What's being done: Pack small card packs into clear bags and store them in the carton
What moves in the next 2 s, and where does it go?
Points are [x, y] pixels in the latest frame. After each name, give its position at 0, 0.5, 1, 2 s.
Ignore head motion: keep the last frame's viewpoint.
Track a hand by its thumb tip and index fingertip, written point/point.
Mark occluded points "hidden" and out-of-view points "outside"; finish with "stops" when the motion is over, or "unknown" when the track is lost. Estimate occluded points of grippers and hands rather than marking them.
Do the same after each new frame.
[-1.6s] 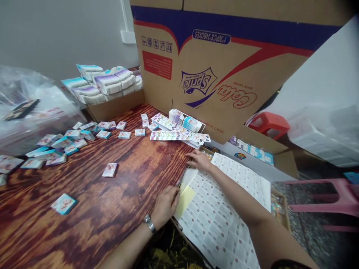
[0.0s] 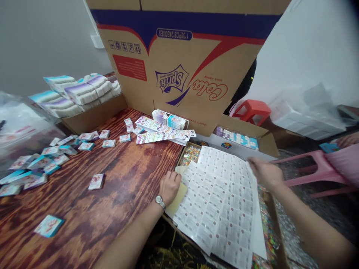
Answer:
clear plastic bag: hidden [152, 197] [81, 224] [81, 250]
left hand: [178, 180]/[180, 180] [138, 180]/[140, 181] [32, 261]/[28, 262] outside
right hand: [247, 163]/[247, 161] [186, 166]/[183, 169] [111, 223]/[105, 223] [65, 240]/[73, 236]

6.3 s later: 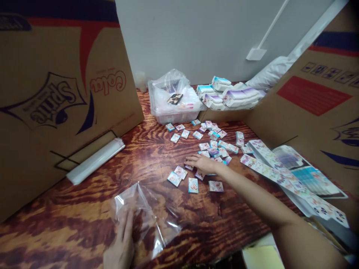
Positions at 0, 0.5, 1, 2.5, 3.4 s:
stack of purple card packs: hidden hidden hidden [202, 211] [175, 204]
left hand: [126, 238]/[133, 212] [130, 243]/[140, 214] [130, 244]/[140, 216] [130, 247]/[138, 217] [142, 260]/[157, 229]
right hand: [194, 168]/[184, 164] [182, 175]/[175, 166] [207, 172]/[189, 166] [209, 219]/[203, 206] [175, 215]/[170, 201]

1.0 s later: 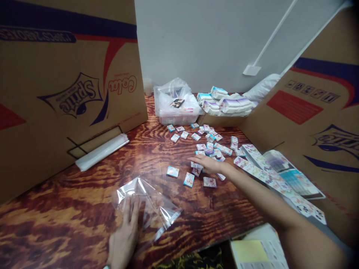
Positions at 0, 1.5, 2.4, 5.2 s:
stack of purple card packs: hidden [195, 198] [172, 190] [164, 188]
left hand: [129, 224]/[140, 201] [129, 226]/[138, 200] [140, 237]/[154, 211] unknown
right hand: [202, 168]/[187, 161] [201, 207]/[197, 195] [171, 202]/[168, 188] [198, 173]/[193, 164]

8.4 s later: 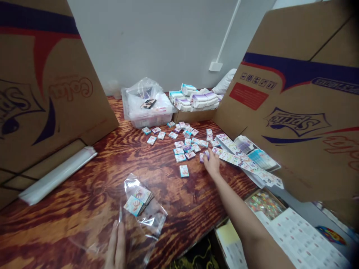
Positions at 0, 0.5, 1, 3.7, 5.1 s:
stack of purple card packs: [205, 155] [197, 169] [198, 169] [123, 217] [123, 217]
stack of blue card packs: hidden hidden hidden [172, 170] [124, 241]
right hand: [204, 156]/[207, 149] [196, 173]/[196, 159] [199, 175]/[198, 166] [171, 178]/[165, 160] [128, 261]/[113, 249]

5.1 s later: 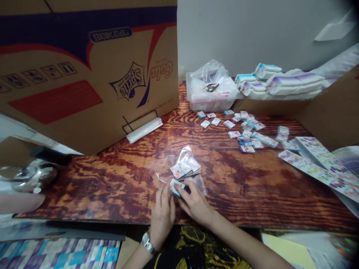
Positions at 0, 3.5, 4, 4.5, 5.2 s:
stack of blue card packs: [176, 187] [169, 176] stops
stack of purple card packs: hidden [248, 153] [247, 153] [243, 153] [175, 198]
right hand: [181, 198]/[174, 185] [248, 157]/[253, 147] [242, 157]/[253, 151] [240, 158]/[252, 151] [185, 208]/[172, 192]

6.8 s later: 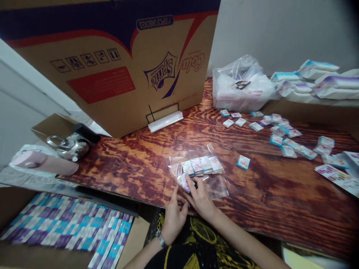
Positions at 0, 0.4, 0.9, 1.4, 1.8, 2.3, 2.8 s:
stack of purple card packs: [185, 182] [182, 182] [182, 182] [182, 181] [182, 182] [177, 180] [176, 180]
left hand: [185, 203]/[178, 186] [178, 190]/[177, 180] [174, 186]/[177, 184] [177, 189]/[179, 188] [179, 195]/[173, 183] [179, 195]/[174, 184] [177, 193]/[171, 182]
right hand: [187, 191]/[187, 176] [187, 191]/[184, 177] [188, 190]/[183, 180] [188, 189]/[183, 177] [189, 190]/[187, 177] [188, 188]/[183, 179] [185, 190]/[179, 183]

